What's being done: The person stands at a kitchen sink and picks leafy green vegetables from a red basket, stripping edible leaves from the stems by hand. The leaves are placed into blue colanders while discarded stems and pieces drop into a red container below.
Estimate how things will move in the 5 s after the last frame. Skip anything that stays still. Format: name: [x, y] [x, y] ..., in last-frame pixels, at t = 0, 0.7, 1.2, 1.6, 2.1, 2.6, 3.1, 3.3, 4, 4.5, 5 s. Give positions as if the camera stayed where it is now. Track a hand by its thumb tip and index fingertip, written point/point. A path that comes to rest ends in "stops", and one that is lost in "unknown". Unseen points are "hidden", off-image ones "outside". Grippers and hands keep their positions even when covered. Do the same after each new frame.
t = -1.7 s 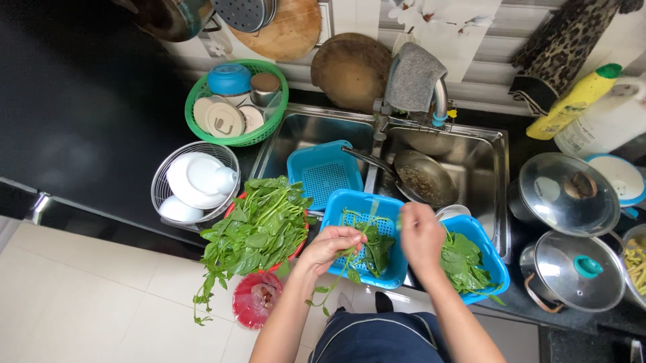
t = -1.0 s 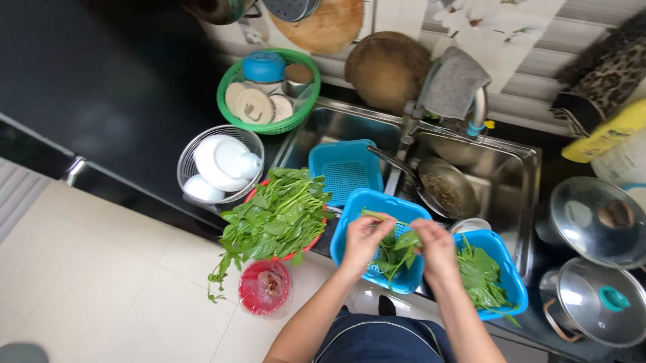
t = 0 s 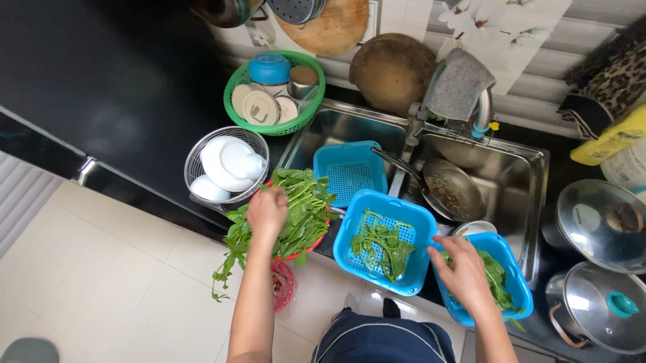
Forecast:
thick green stem with large leaves: hidden [264, 201] [353, 215] [395, 232] [382, 233] [373, 219] [380, 227] [382, 224] [381, 225] [390, 236] [391, 237]
large green leaf: hidden hidden hidden [411, 235] [442, 230] [423, 240] [481, 281] [481, 281] [481, 281] hidden hidden
left hand: [281, 196]/[281, 193] [252, 190]/[252, 185] [344, 197]/[346, 190] [398, 214]/[400, 210] [388, 210]/[387, 204] [367, 191]/[365, 181] [382, 201]/[380, 198] [394, 211]/[392, 207] [387, 199]/[384, 195] [396, 213]/[391, 213] [389, 207]/[389, 211]
right hand: [431, 249]/[436, 238] [409, 252]/[410, 241] [401, 222]/[400, 215] [422, 210]/[413, 207] [460, 203]/[452, 200] [440, 213]/[431, 211] [406, 219]/[402, 211] [395, 222]/[389, 222] [383, 231]/[382, 223] [395, 225]/[391, 218] [395, 220]/[388, 221]

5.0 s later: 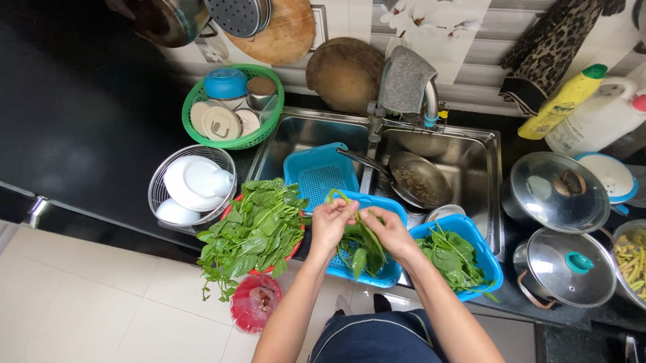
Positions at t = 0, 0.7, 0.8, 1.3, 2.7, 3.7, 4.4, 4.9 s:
thick green stem with large leaves: [361, 232] [351, 228] [351, 228] [346, 213] hidden hidden hidden hidden
short leafy green sprig: hidden hidden hidden hidden [256, 210] [366, 243] [439, 251] hidden
left hand: [356, 203]/[357, 207] [349, 201]/[348, 208] [345, 197]/[346, 204] [352, 214]/[351, 218] [252, 218]/[250, 214] [362, 233]/[364, 218] [291, 213]/[289, 209] [264, 210]/[265, 209]
right hand: [363, 215]/[357, 217] [364, 233]/[361, 233] [361, 239]/[358, 239] [466, 201]/[460, 205] [430, 235]/[439, 219] [368, 238]/[365, 240] [443, 240]/[450, 236] [415, 241]/[417, 231]

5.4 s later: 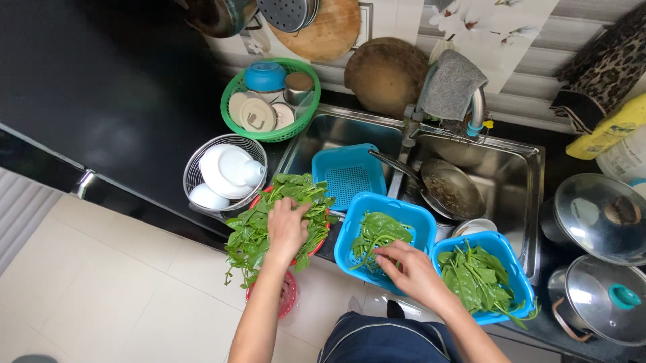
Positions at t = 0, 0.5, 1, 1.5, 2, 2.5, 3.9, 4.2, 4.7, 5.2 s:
broad-leaved green sprig: [297, 202] [298, 198] [287, 191] [277, 188] [281, 194] hidden hidden hidden hidden hidden
small sprig of green leaves: hidden hidden hidden hidden hidden [269, 240] [394, 207] [391, 218] [381, 245] [380, 250]
left hand: [303, 216]/[304, 206] [283, 201]/[283, 195] [269, 179]/[267, 175] [257, 174]/[257, 169] [266, 204]/[269, 195] [275, 240]/[262, 232] [392, 248]/[391, 235] [382, 242]/[382, 236] [375, 237]/[374, 235] [376, 236]/[375, 232]
right hand: [379, 260]/[376, 252] [384, 262]/[381, 253] [320, 283]/[304, 249] [317, 239]/[300, 211] [319, 221]/[313, 208] [303, 218]/[301, 211] [405, 225]/[402, 216] [400, 241]/[401, 234] [384, 243]/[382, 235] [388, 235]/[387, 232]

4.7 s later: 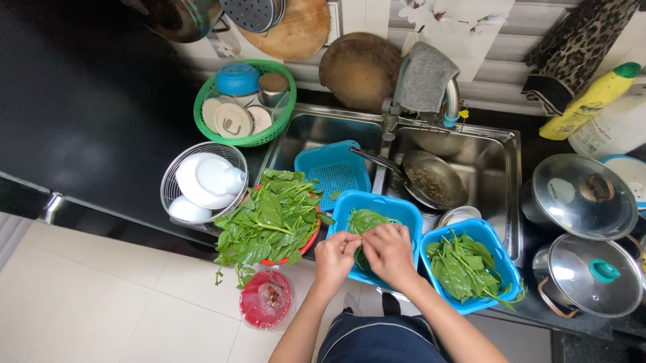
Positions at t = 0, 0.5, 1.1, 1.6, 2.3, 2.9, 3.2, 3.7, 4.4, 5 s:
small sprig of green leaves: [363, 247] [364, 251] [384, 253] [379, 261] [331, 233] hidden hidden hidden hidden hidden
bunch of leafy green stems: hidden hidden [275, 217] [276, 223] [297, 234] [371, 233] [370, 236] [371, 225] [358, 229] [376, 236]
left hand: [357, 240]/[356, 237] [358, 237]/[357, 233] [294, 222]/[288, 217] [276, 213]/[270, 212] [297, 205]/[294, 203] [376, 205]/[375, 203] [378, 203]/[379, 203] [351, 192]/[356, 192] [365, 202]/[369, 203] [369, 196]/[372, 197]
right hand: [366, 245]/[363, 237] [370, 236]/[368, 233] [384, 228]/[378, 230] [371, 237]/[365, 237] [315, 213]/[315, 210] [380, 210]/[377, 213] [383, 210]/[378, 215] [400, 196]/[395, 203] [371, 219]/[372, 217] [382, 203]/[376, 206]

